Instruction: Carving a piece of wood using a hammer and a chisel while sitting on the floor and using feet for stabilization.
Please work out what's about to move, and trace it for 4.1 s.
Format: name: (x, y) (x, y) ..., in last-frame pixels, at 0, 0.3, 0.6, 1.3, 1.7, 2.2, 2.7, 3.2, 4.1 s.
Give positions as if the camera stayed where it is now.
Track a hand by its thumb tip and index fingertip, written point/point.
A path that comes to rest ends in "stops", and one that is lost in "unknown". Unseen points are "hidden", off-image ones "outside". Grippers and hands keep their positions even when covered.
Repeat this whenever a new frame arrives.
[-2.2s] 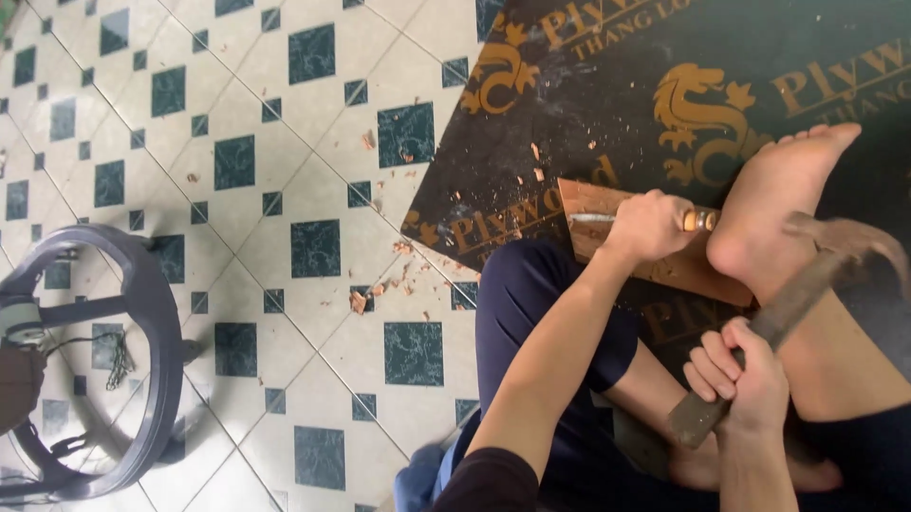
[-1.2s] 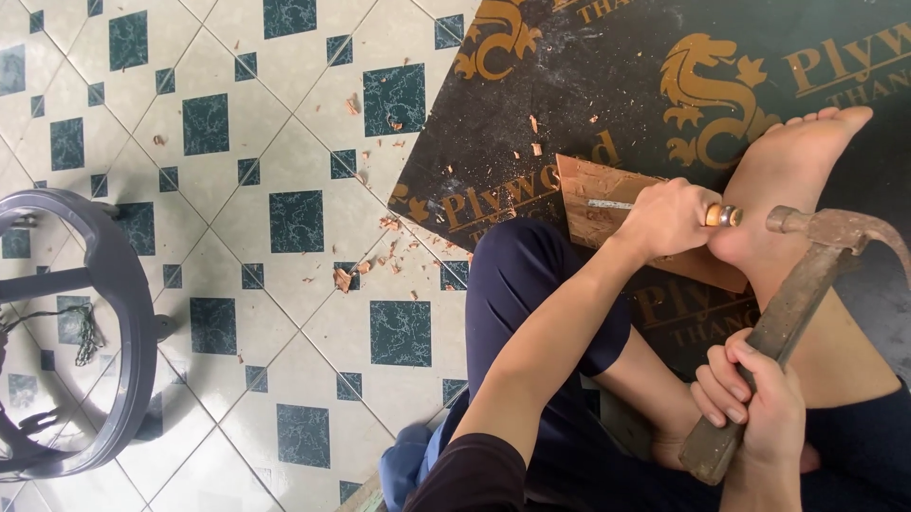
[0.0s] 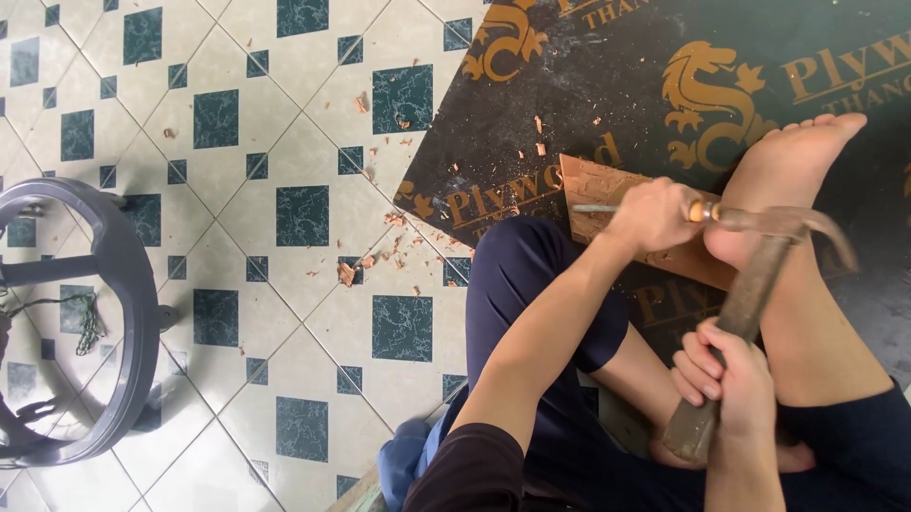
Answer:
claw hammer with wooden handle: (749, 302) (771, 304) (757, 304) (773, 309) (802, 333) (796, 339) (759, 316) (735, 313) (733, 312)
wood chisel with orange handle: (646, 209) (657, 215) (660, 217) (666, 215) (661, 216) (657, 206) (654, 208) (649, 210) (634, 205)
left hand: (691, 220)/(681, 224) (698, 231)/(689, 231) (707, 231)/(695, 234) (710, 237)/(702, 236) (703, 234)/(698, 234) (693, 225)/(691, 225) (691, 225)/(693, 224) (690, 229)/(688, 228) (677, 222)/(666, 224)
right hand: (710, 331)/(711, 337) (722, 335)/(723, 338) (709, 337)/(708, 334) (726, 342)/(722, 343) (739, 351)/(739, 356) (732, 355)/(735, 361) (720, 345)/(716, 349) (702, 338)/(700, 344) (689, 335)/(689, 338)

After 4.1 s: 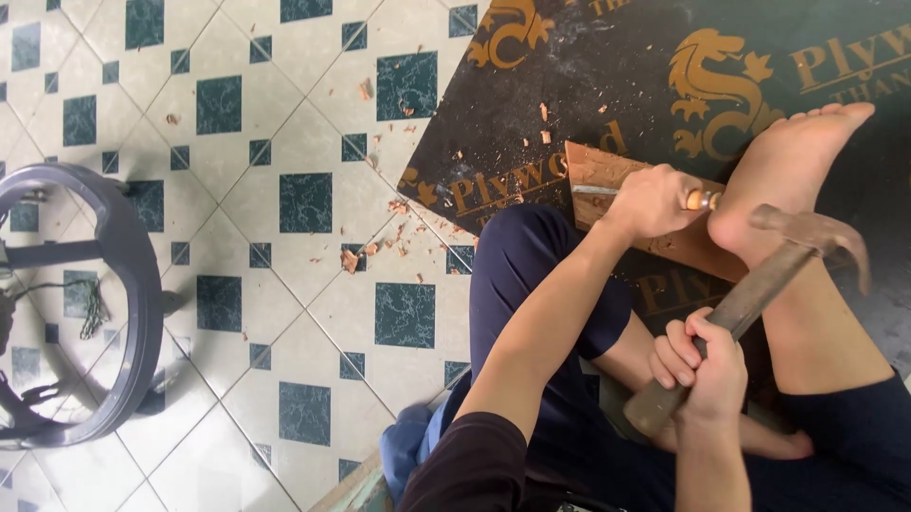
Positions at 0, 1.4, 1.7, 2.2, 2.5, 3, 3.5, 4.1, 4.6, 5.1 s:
claw hammer with wooden handle: (744, 303) (752, 291) (767, 297) (768, 305) (764, 302) (751, 304) (775, 314) (741, 303) (724, 304) (757, 301)
wood chisel with orange handle: (645, 195) (649, 192) (653, 196) (653, 196) (654, 193) (656, 198) (665, 198) (648, 197) (641, 198) (665, 201)
left hand: (689, 212)/(677, 214) (698, 204)/(691, 207) (705, 205)/(696, 208) (698, 208)/(692, 208) (696, 211)/(689, 209) (703, 213)/(688, 216) (704, 217)/(694, 220) (698, 212)/(688, 213) (694, 213)/(683, 214) (709, 221)/(700, 220)
right hand: (699, 326)/(698, 329) (715, 318)/(715, 320) (720, 318)/(718, 322) (719, 320)/(719, 323) (712, 323)/(711, 324) (702, 332)/(697, 332) (723, 334)/(723, 331) (713, 324)/(714, 330) (700, 325)/(698, 329) (721, 324)/(717, 328)

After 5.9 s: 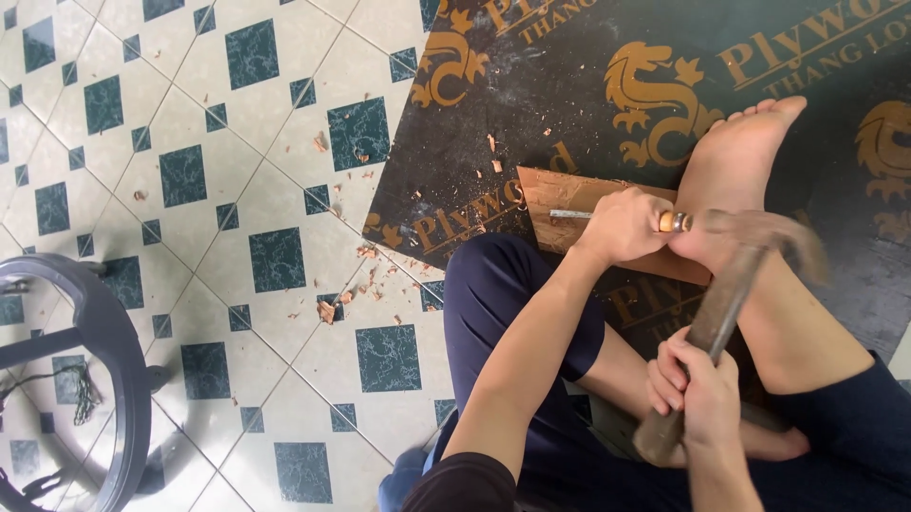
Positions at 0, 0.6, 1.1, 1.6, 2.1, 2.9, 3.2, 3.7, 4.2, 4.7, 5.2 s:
claw hammer with wooden handle: (716, 316) (715, 319) (694, 325) (689, 323) (704, 317) (689, 326) (696, 322) (709, 327) (713, 337) (712, 327) (716, 323)
wood chisel with orange handle: (621, 218) (614, 218) (605, 220) (600, 216) (614, 221) (598, 221) (601, 220) (618, 224) (616, 220) (612, 218) (608, 215)
right hand: (677, 341)/(675, 345) (685, 344)/(684, 347) (671, 351)/(667, 349) (665, 348)/(661, 351) (673, 344)/(671, 347) (664, 350)/(662, 355) (667, 351)/(662, 354) (681, 353)/(679, 357) (684, 356)/(683, 366) (681, 350)/(678, 354) (682, 347)/(681, 358)

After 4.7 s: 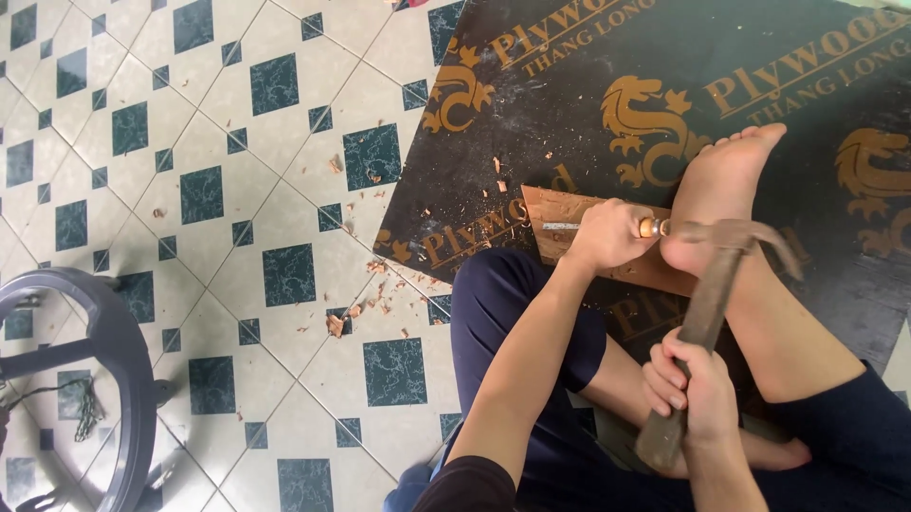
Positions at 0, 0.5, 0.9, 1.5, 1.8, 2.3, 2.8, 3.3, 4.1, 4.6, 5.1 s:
claw hammer with wooden handle: (702, 321) (705, 317) (704, 323) (726, 311) (734, 318) (703, 327) (690, 332) (699, 322) (684, 324) (686, 317) (684, 311)
wood chisel with orange handle: (606, 226) (602, 224) (599, 223) (624, 232) (627, 225) (618, 226) (610, 221) (608, 220) (605, 220) stops
left hand: (649, 234)/(636, 237) (651, 229)/(637, 233) (644, 229)/(630, 233) (664, 248)/(655, 247) (663, 243)/(655, 243) (658, 242)/(654, 241) (646, 237)/(647, 236) (647, 233)/(644, 234) (642, 229)/(636, 231) stops
right hand: (674, 345)/(671, 347) (674, 341)/(674, 350) (678, 347)/(679, 349) (690, 339)/(689, 340) (698, 344)/(696, 347) (682, 355)/(682, 363) (668, 354)/(665, 355) (670, 348)/(668, 352) (659, 344)/(662, 352) (662, 342)/(660, 343) (655, 338)/(653, 338)

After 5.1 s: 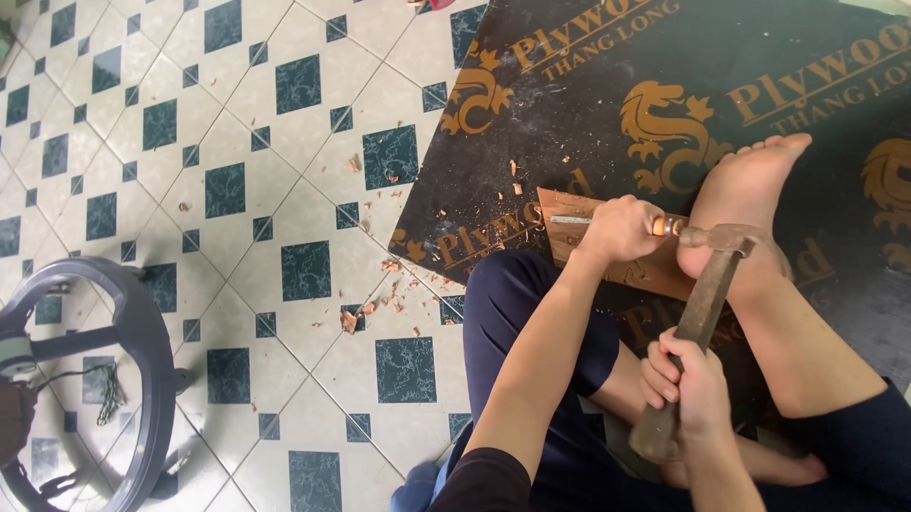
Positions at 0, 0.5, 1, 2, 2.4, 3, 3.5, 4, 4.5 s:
claw hammer with wooden handle: (700, 316) (716, 325) (713, 330) (711, 325) (703, 328) (714, 320) (726, 317) stops
right hand: (670, 342)/(668, 342) (681, 345)/(680, 344) (690, 351)/(688, 351) (682, 351)/(680, 354) (684, 350)/(683, 358) (682, 341)/(680, 344) (691, 336)/(692, 340) stops

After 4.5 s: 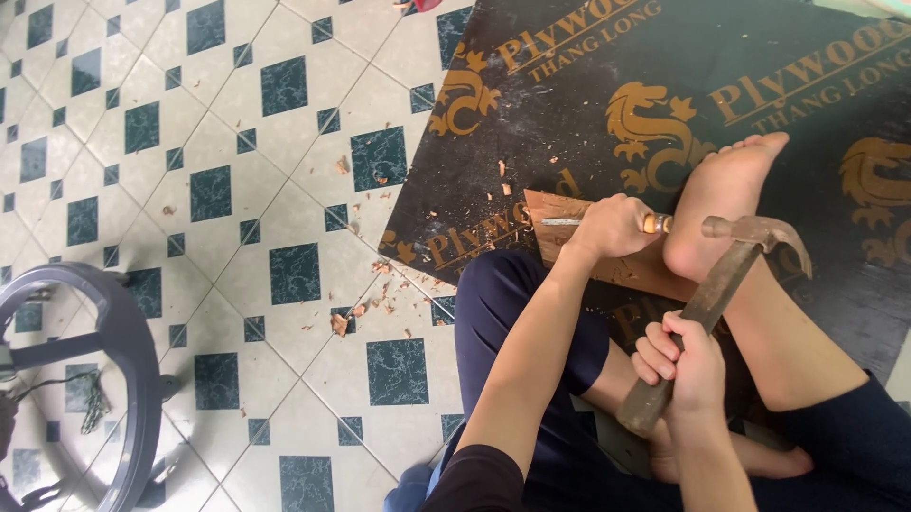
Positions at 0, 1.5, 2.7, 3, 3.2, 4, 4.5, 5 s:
claw hammer with wooden handle: (706, 304) (702, 297) (747, 309) (709, 315) (710, 322) (713, 315) (687, 315) (713, 321)
right hand: (670, 323)/(669, 325) (677, 319)/(680, 326) (701, 331)/(699, 336) (679, 334)/(680, 338) (680, 336)/(680, 343) (675, 340)/(674, 341) (669, 337)/(670, 339) (676, 342)/(678, 346)

